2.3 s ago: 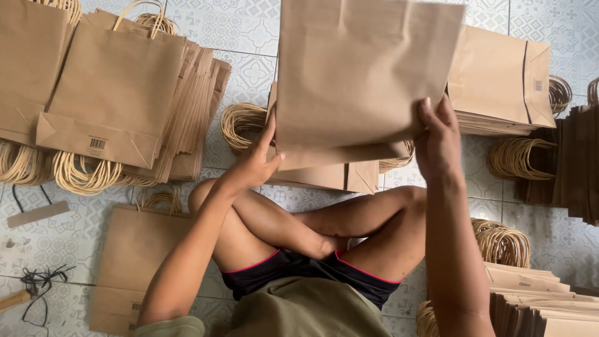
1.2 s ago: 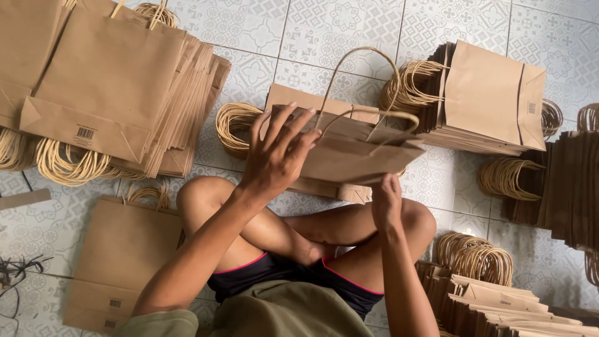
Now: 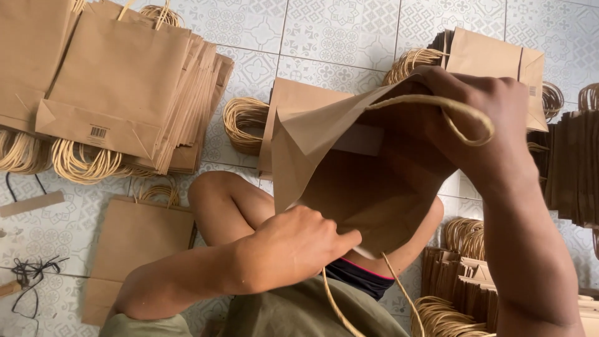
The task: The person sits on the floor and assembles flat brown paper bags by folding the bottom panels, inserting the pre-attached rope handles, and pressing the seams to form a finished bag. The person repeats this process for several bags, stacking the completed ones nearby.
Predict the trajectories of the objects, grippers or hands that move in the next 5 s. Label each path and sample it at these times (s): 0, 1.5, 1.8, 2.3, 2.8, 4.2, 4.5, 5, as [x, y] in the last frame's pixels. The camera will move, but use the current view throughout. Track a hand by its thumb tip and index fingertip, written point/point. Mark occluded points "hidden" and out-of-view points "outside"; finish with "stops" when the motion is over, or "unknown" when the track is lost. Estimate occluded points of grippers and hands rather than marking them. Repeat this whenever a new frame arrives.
brown paper bag with rope handles: [360, 173] [362, 144] [353, 153] [363, 196] [355, 182] [322, 118] [317, 162] [323, 192]
left hand: [328, 240]/[327, 239] [309, 170]/[281, 128] [312, 177]/[291, 136] [309, 211]/[290, 189] [284, 153]/[279, 152] [282, 164]/[273, 146] [254, 189]/[253, 182] [204, 159]/[212, 168]
right hand: [431, 113]/[416, 77] [517, 160]/[486, 106] [416, 187]/[416, 184] [398, 190]/[411, 182] [416, 177]/[452, 176] [385, 170]/[383, 163] [367, 209]/[373, 198] [373, 201]/[386, 191]

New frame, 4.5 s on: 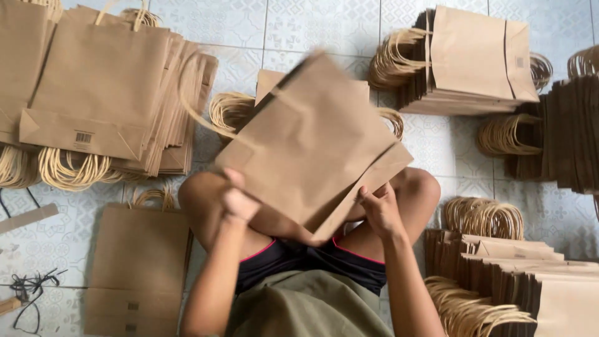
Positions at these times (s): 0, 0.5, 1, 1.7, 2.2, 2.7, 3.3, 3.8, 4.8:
brown paper bag with rope handles: [314, 148] [322, 178] [306, 118] [306, 118] [306, 118] [306, 118] [306, 118] [306, 114] [305, 113]
left hand: [253, 179]/[252, 172] [203, 153]/[210, 161] [216, 114]/[188, 97] [346, 169]/[355, 151] [339, 152]/[370, 149] [340, 170]/[359, 160] [340, 161]/[355, 155] [346, 161]/[355, 151] [348, 161]/[356, 149]
right hand: [366, 190]/[371, 179] [372, 181]/[384, 172] [353, 129]/[372, 114] [357, 129]/[358, 126] [362, 144]/[360, 141] [354, 148]/[354, 141] [356, 148]/[357, 143] [361, 141]/[360, 137] [358, 145]/[359, 134]

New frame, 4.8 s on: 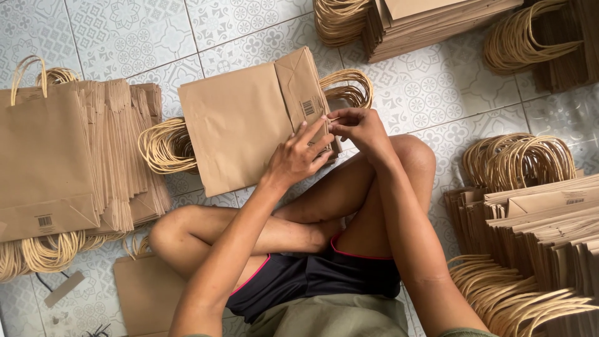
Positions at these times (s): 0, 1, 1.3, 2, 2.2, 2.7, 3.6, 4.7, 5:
left hand: [330, 151]/[333, 135] [323, 147]/[331, 137] [323, 148]/[331, 137] [327, 151]/[334, 137] [324, 149]/[329, 137] [327, 151]/[331, 138] [322, 144]/[324, 134] [304, 140]/[301, 136] [302, 138]/[296, 133]
right hand: [331, 131]/[329, 116] [331, 124]/[332, 118] [336, 135]/[330, 115] [330, 128]/[331, 110] [331, 131]/[332, 114] [331, 125]/[332, 110] [334, 131]/[334, 119] [332, 141]/[331, 128] [328, 141]/[326, 124]

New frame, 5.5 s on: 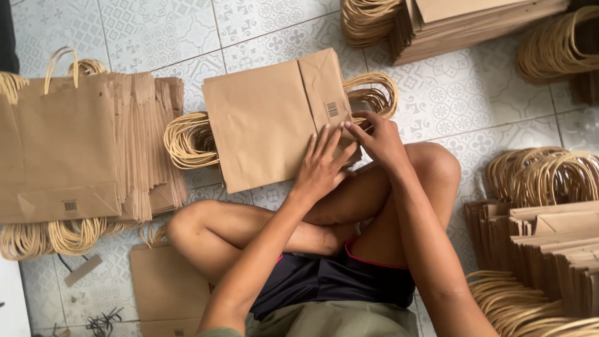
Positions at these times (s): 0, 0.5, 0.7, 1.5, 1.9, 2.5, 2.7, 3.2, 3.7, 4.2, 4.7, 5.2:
brown paper bag with rope handles: [170, 292] [170, 292] [170, 292] [170, 292] [163, 329] outside outside [226, 107] [263, 159] [246, 160] [264, 151] [265, 143]
left hand: [340, 163]/[352, 142] [239, 145]/[220, 126] [240, 145]/[223, 130] outside outside outside outside [180, 270]/[194, 277] [216, 231]/[240, 232] [210, 230]/[237, 237] [225, 226]/[237, 224] [218, 194]/[235, 195]
right hand: [347, 127]/[353, 119] [325, 132]/[343, 103] [324, 141]/[344, 110] [146, 329]/[153, 311] [195, 301]/[191, 280] [138, 290]/[142, 280] [229, 245]/[229, 231] [290, 221]/[294, 182] [313, 204]/[318, 197] [267, 216]/[275, 216] [340, 197]/[332, 204] [322, 163]/[325, 162]

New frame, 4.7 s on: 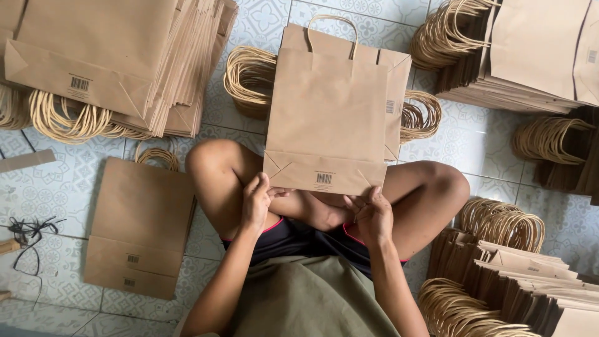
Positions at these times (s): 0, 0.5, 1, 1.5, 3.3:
brown paper bag with rope handles: [328, 124] [326, 117] [321, 130] [365, 40] [383, 98]
left hand: [271, 175]/[277, 177] [274, 143]/[276, 150] [268, 150]/[268, 156] [287, 134]/[269, 77] [339, 90]/[325, 91]
right hand: [381, 187]/[368, 190] [384, 155]/[376, 155] [377, 161]/[373, 151] [394, 128]/[414, 101] [544, 87]/[462, 81]

